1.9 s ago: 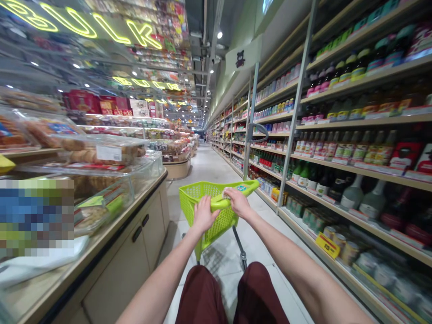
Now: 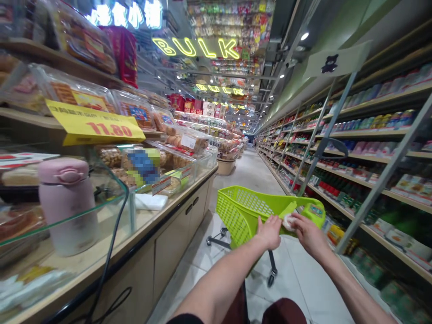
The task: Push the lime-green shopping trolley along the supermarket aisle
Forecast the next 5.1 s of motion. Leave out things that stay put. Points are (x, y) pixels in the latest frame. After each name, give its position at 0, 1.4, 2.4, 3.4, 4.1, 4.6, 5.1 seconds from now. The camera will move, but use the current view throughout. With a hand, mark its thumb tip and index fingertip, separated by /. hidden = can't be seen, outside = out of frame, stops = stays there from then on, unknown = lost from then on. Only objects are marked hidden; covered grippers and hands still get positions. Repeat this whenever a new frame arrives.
lime-green shopping trolley: (253, 218) (257, 219) (262, 219) (278, 216) (273, 216) (275, 214) (279, 213)
small white patterned cloth: (289, 221) (280, 212) (297, 221) (290, 212) (304, 221) (306, 215) (313, 218)
left hand: (282, 239)/(284, 219) (288, 218)/(283, 206) (298, 224)/(295, 221) (301, 213)/(297, 211) (297, 223)/(304, 221) (298, 219)/(305, 215) (308, 219)/(312, 219)
right hand: (301, 227)/(293, 224) (294, 214)/(285, 204) (310, 233)/(312, 218) (297, 219)/(294, 215) (318, 226)/(315, 212) (322, 226)/(320, 211) (324, 224)/(321, 210)

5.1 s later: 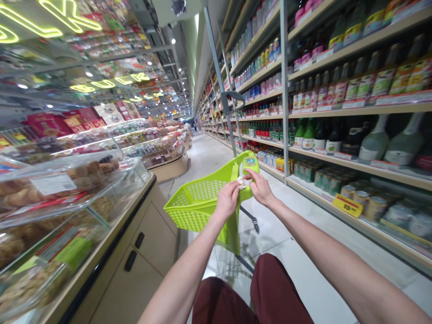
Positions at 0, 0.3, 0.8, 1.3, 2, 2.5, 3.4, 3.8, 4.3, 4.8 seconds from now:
lime-green shopping trolley: (209, 202) (211, 196) (213, 191) (208, 192) (215, 196) (225, 194) stops
small white patterned cloth: (242, 183) (232, 182) (234, 178) (229, 182) (219, 198) (204, 205) (195, 207) (213, 195) (242, 180) (233, 187)
left hand: (237, 188)/(242, 185) (229, 190)/(233, 184) (231, 188)/(234, 181) (226, 191)/(229, 183) (215, 208)/(220, 199) (200, 213)/(204, 205) (198, 214)/(202, 205) (210, 202)/(212, 197) (220, 203)/(218, 196) (212, 217)/(210, 203)
right hand: (252, 183)/(244, 171) (256, 176)/(247, 165) (248, 179)/(242, 173) (237, 188)/(232, 182) (233, 201)/(229, 194) (228, 210)/(224, 201) (227, 206)/(224, 197) (221, 207)/(219, 195) (246, 186)/(239, 178) (236, 197)/(229, 193)

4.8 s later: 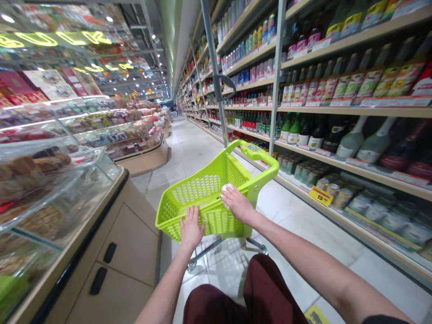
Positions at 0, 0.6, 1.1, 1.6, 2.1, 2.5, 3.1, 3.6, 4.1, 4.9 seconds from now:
lime-green shopping trolley: (213, 193) (211, 195) (212, 198) (213, 204) (213, 207) (214, 211) (215, 213) (215, 214) (212, 219) (212, 218)
small white patterned cloth: (226, 191) (233, 187) (231, 192) (252, 199) (242, 207) (227, 220) (207, 231) (201, 241) (187, 245) (168, 247)
right hand: (229, 202)/(222, 198) (236, 197)/(229, 193) (237, 204)/(229, 198) (256, 215)/(247, 207) (247, 216)/(238, 206) (234, 235)/(225, 227) (212, 245)/(204, 238) (202, 256)/(195, 251) (188, 262)/(182, 259) (174, 260)/(166, 256)

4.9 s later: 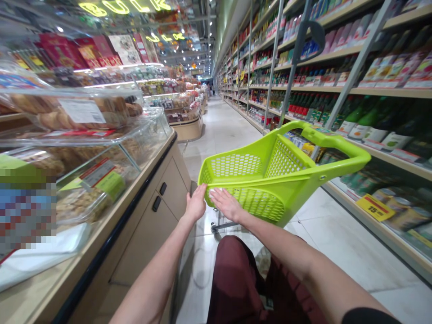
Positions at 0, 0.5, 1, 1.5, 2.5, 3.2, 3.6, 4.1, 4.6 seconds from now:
lime-green shopping trolley: (260, 180) (259, 180) (264, 182) (273, 186) stops
small white patterned cloth: (213, 194) (223, 197) (242, 208) (246, 209) (271, 227) (263, 223) (268, 189) (274, 211) (283, 220)
left hand: (200, 203)/(207, 185) (201, 204)/(207, 187) (215, 206)/(221, 188) (239, 214)/(239, 216) (270, 228)/(267, 225) (269, 224)/(267, 225) (261, 211)/(260, 205) (268, 219)/(265, 209) (293, 222)/(286, 214)
right hand: (217, 206)/(210, 201) (229, 208)/(222, 201) (244, 217)/(236, 211) (255, 203)/(246, 198) (267, 228)/(264, 223) (268, 232)/(260, 220) (273, 200)/(264, 192) (280, 217)/(272, 212) (295, 235)/(289, 212)

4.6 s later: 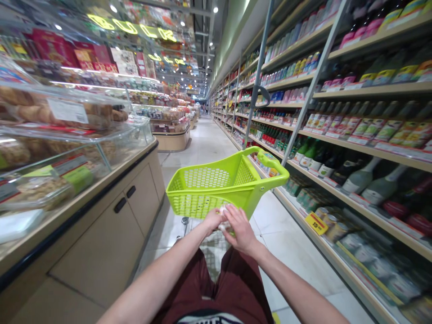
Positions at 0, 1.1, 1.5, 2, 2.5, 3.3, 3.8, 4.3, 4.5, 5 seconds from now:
small white patterned cloth: (223, 217) (237, 206) (228, 205) (210, 211) (197, 215) (185, 193) (202, 203) (198, 212) (204, 214) (224, 194)
left hand: (231, 219)/(229, 214) (212, 209)/(218, 192) (223, 209)/(223, 208) (215, 214)/(215, 212) (196, 214)/(198, 215) (174, 224)/(175, 220) (186, 222)/(188, 216) (198, 218)/(201, 212) (206, 213)/(208, 214) (205, 210)/(209, 213)
right hand: (229, 228)/(226, 209) (244, 217)/(234, 208) (234, 205)/(228, 196) (212, 221)/(210, 209) (201, 216)/(196, 213) (185, 207)/(180, 205) (197, 213)/(193, 211) (204, 216)/(194, 212) (208, 210)/(200, 203) (215, 205)/(210, 201)

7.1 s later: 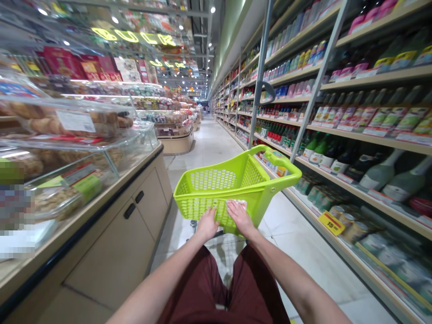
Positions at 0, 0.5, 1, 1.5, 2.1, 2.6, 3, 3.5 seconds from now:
small white patterned cloth: (239, 205) (214, 204) (196, 201) (187, 198) (221, 187) (279, 174) (268, 176) (284, 170)
left hand: (216, 222)/(215, 208) (198, 224)/(198, 209) (186, 227)/(185, 212) (180, 227)/(178, 213) (191, 206)/(194, 190) (193, 218)/(199, 195) (190, 215)/(196, 193) (190, 214)/(195, 192)
right hand: (232, 215)/(224, 209) (210, 216)/(203, 212) (191, 213)/(184, 209) (180, 212)/(175, 208) (213, 195)/(208, 191) (273, 182)/(264, 177) (266, 184)/(256, 180) (276, 177)/(268, 172)

